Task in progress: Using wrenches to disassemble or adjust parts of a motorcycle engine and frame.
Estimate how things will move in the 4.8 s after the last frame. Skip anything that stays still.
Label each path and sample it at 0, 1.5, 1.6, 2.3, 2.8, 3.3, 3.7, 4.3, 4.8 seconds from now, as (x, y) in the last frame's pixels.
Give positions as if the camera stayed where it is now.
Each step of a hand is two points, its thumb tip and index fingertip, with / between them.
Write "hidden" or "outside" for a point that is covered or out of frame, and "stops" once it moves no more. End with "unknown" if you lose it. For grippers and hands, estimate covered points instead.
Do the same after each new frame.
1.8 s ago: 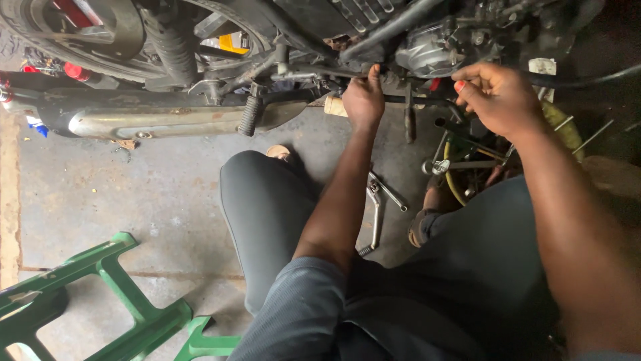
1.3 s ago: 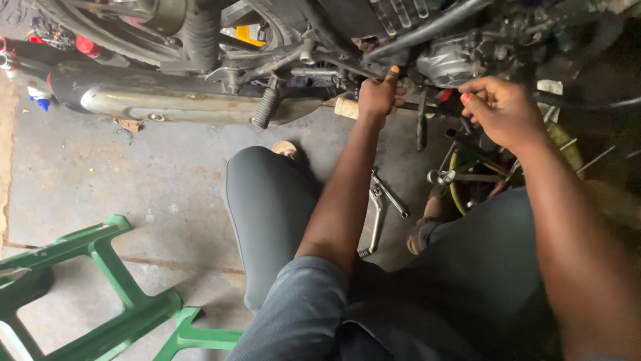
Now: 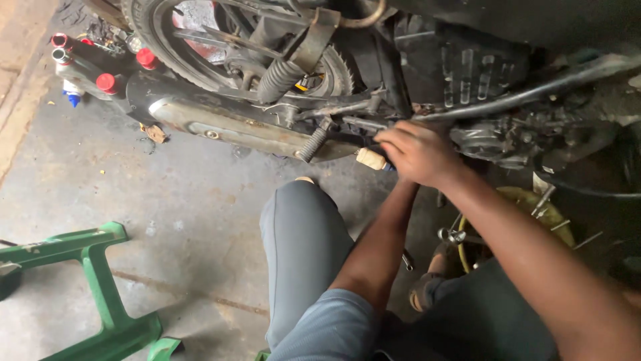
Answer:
long steel combination wrench: (376, 125) (368, 117) (361, 105) hidden hidden hidden (311, 75) (297, 82) (296, 80)
left hand: (430, 146)/(422, 143) (331, 76)/(338, 94) (304, 69)/(317, 84) (309, 63)/(306, 78) (306, 53)/(304, 71) (302, 58)/(299, 76) (292, 100)/(320, 105) (317, 87)/(324, 96) (300, 104)/(308, 118)
right hand: (382, 147)/(380, 138) (406, 147)/(404, 138) (393, 130)/(389, 115) (304, 128)/(299, 119) (319, 113)/(313, 117) (312, 116)/(307, 103) (320, 88)/(323, 116) (307, 88)/(303, 108) (310, 80)/(324, 112)

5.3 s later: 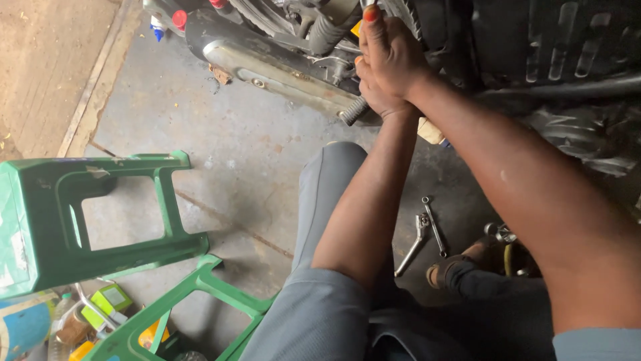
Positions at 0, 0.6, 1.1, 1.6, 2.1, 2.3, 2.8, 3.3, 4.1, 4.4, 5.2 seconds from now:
long steel combination wrench: (370, 10) (418, 14) (399, 15) (410, 23) (426, 13) (438, 14) (444, 16) (435, 20) (439, 14) (439, 8) (398, 26)
left hand: (382, 64)/(373, 57) (379, 35)/(400, 50) outside/(389, 4) outside/(380, 6) outside outside outside outside outside outside outside
right hand: (369, 19)/(378, 60) (407, 14)/(396, 37) (396, 26)/(394, 12) (424, 45)/(434, 48) (455, 42)/(461, 33) (469, 33)/(479, 28) (545, 41)/(505, 38) (582, 83)/(540, 44) (588, 90)/(548, 51) (622, 72)/(581, 24) (417, 63)/(421, 58)

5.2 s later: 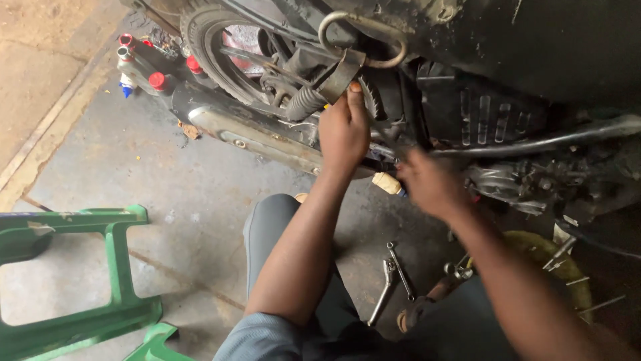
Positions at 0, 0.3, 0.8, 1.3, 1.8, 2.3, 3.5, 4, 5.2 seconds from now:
long steel combination wrench: (385, 136) hidden hidden hidden (392, 110) (382, 128) (396, 134) (383, 137) (407, 111)
metal bracket with oval loop: (354, 58) (354, 58) (354, 58) (354, 58) (354, 58) (354, 58) (366, 90) (362, 88) (390, 99)
left hand: (354, 87)/(363, 102) (357, 86)/(349, 93) (357, 86)/(346, 95) (359, 83)/(358, 97) (363, 89)/(374, 104) (367, 91)/(358, 98) (383, 89)/(362, 80) (381, 88)/(357, 78) (397, 100)/(364, 82)
right hand: (400, 163)/(402, 157) (343, 162)/(342, 151) (356, 142)/(352, 132) (382, 145)/(385, 156) (419, 131)/(430, 119) (387, 141)/(385, 135) (418, 153)/(416, 144) (382, 145)/(383, 137) (422, 115)/(428, 108)

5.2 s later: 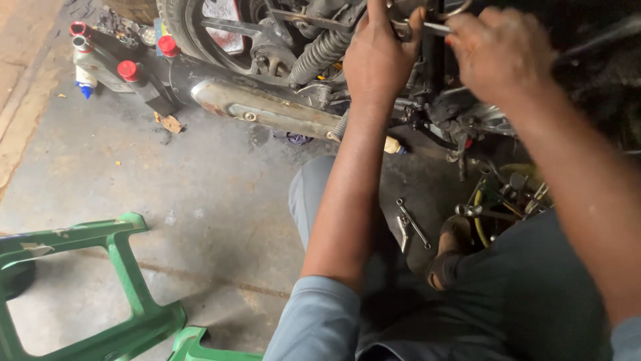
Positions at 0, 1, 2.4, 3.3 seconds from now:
long steel combination wrench: (436, 28) (451, 42) outside outside
metal bracket with oval loop: (426, 8) (391, 25) outside outside
left hand: (423, 15)/outside (371, 35)/(357, 6) (365, 19)/(341, 8) (355, 23)/(333, 25)
right hand: (454, 29)/(460, 20) (424, 80)/(435, 76) outside outside

